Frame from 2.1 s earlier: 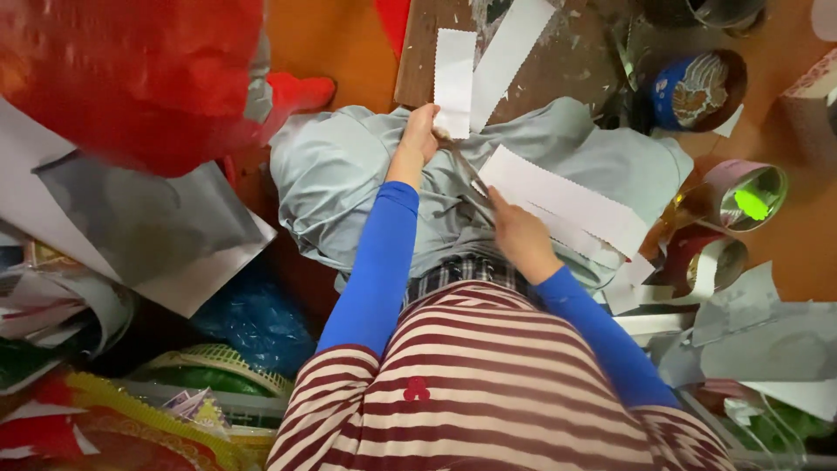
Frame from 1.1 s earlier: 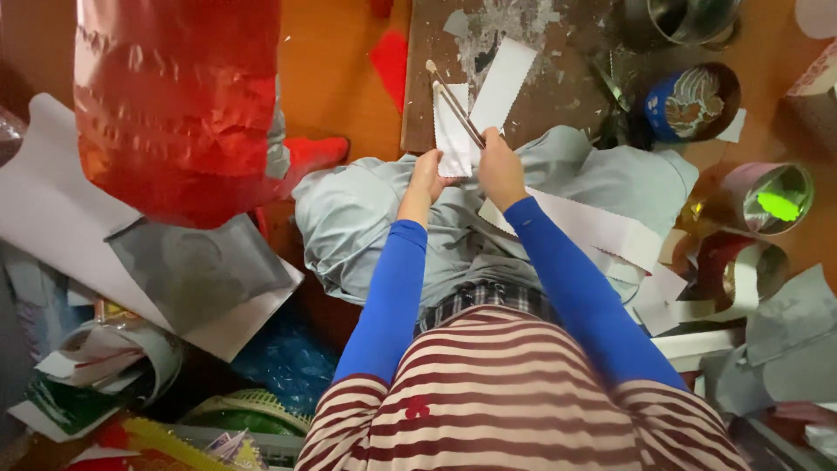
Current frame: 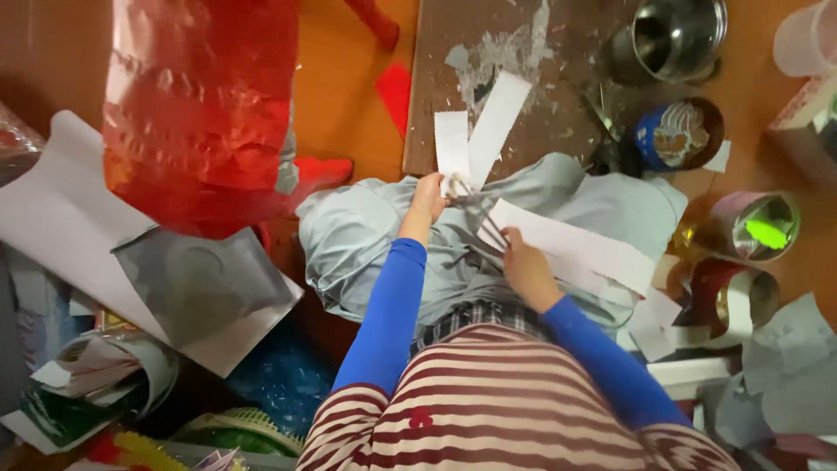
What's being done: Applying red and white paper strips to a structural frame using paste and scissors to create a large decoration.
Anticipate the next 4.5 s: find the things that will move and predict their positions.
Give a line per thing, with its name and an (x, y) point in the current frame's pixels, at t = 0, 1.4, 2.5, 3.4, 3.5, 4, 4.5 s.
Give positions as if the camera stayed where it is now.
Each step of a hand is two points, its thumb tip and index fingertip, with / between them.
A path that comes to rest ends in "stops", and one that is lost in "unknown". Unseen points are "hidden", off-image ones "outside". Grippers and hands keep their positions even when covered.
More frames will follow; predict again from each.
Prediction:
wooden paste stick: (481, 213) (602, 67) (602, 67) (602, 67) (602, 67) hidden hidden
long red-and-white serrated paper strip: (452, 150) (328, 133) outside outside outside outside outside
left hand: (444, 170)/(450, 167) (297, 178)/(295, 164) outside outside outside outside outside
right hand: (507, 247)/(506, 231) (377, 77)/(371, 76) outside outside outside outside outside

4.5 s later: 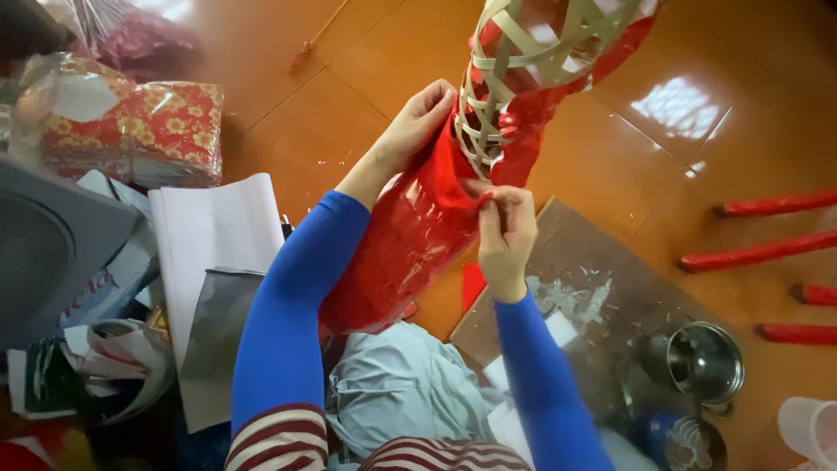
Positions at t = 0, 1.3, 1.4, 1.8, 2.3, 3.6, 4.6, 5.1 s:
long red-and-white serrated paper strip: (451, 177) (479, 184) (478, 185) (477, 170) (484, 172) (472, 142) (487, 163) (494, 173)
left hand: (452, 91)/(459, 108) (457, 112)/(471, 103) (456, 110)/(475, 104) (440, 86)/(466, 87) (446, 87)/(484, 101) (485, 169)/(433, 95) (424, 348)/(442, 345) (425, 338)/(450, 341)
right hand: (490, 202)/(493, 199) (519, 194)/(533, 169) (519, 191)/(541, 162) (512, 201)/(539, 167) (506, 199)/(537, 165) (503, 117)/(579, 90) (494, 351)/(492, 356) (465, 302)/(475, 295)

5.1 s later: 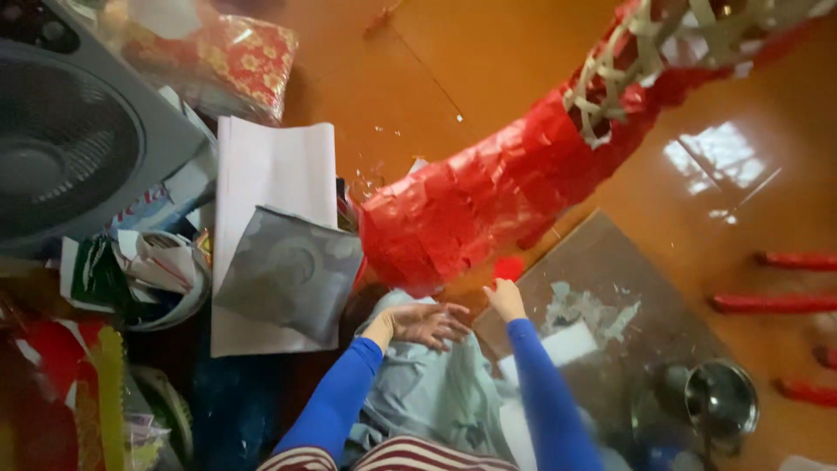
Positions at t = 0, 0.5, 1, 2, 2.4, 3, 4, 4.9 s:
red paper strip with white back: (507, 271) (512, 247) (485, 278) (507, 451) (549, 470) (538, 425) (521, 417) (533, 402)
white serrated paper strip: hidden hidden hidden (480, 324) (514, 336) (492, 324) (482, 317) (495, 324)
left hand: (447, 304)/(469, 314) (446, 295)/(472, 303) (446, 285)/(474, 298) (473, 353)/(488, 347) (508, 383)/(519, 388) (505, 373)/(513, 366) (486, 350)/(494, 349) (501, 360)/(513, 366)
right hand: (483, 286)/(493, 282) (487, 270)/(507, 261) (503, 264)/(529, 248) (507, 367)/(530, 326) (536, 382)/(559, 350) (561, 389)/(551, 390) (505, 378)/(497, 367) (499, 376)/(511, 348)

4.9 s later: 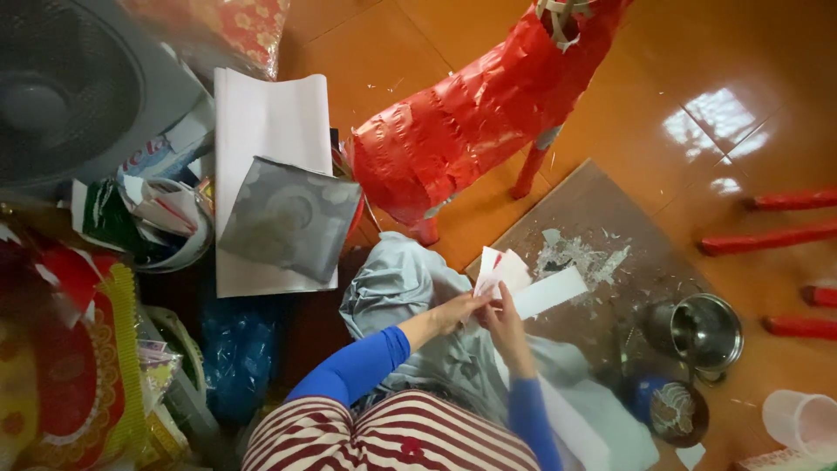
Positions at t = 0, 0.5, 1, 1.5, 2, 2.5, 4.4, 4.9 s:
wooden paste stick: (692, 362) (692, 362) (692, 362) (691, 354) (690, 349) (697, 373) hidden (671, 368)
red paper strip with white back: (498, 275) (486, 298) (482, 328) (478, 244) (479, 243) (475, 246) stops
pinkish paper strip: (515, 271) (504, 288) (524, 309) hidden hidden hidden hidden hidden
white serrated paper strip: (487, 267) (479, 272) (474, 256) (468, 239) (462, 221) stops
left hand: (490, 293)/(502, 301) (480, 308)/(489, 308) (486, 318)/(488, 311) (467, 253)/(472, 247) (462, 252)/(465, 245) (462, 254)/(460, 239) (469, 251)/(468, 248) (474, 256)/(473, 251)
right hand: (488, 306)/(499, 283) (508, 313)/(496, 316) (529, 306)/(514, 293) (656, 341)/(676, 337) (663, 361)/(681, 364) (692, 384)/(710, 387) (635, 384)/(645, 382) (637, 387)/(636, 391)

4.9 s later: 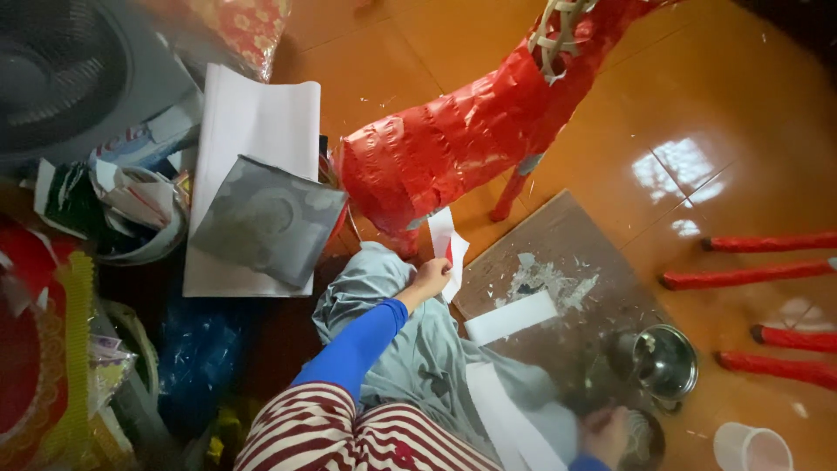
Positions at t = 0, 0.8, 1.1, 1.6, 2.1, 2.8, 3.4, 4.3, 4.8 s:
wooden paste stick: (633, 387) (654, 389) (652, 369) (647, 393) (648, 392) (648, 390) stops
red paper strip with white back: (454, 266) (470, 311) stops
left hand: (452, 270)/(452, 265) (463, 305)/(461, 300) (460, 305)/(466, 300) stops
right hand: (601, 406)/(600, 410) (637, 417)/(644, 413) (637, 374)/(632, 382) (628, 422)/(619, 439) (619, 421)/(613, 425) (629, 420)/(624, 426) (630, 420)/(619, 425) (626, 422)/(616, 428) (623, 419)/(614, 424)

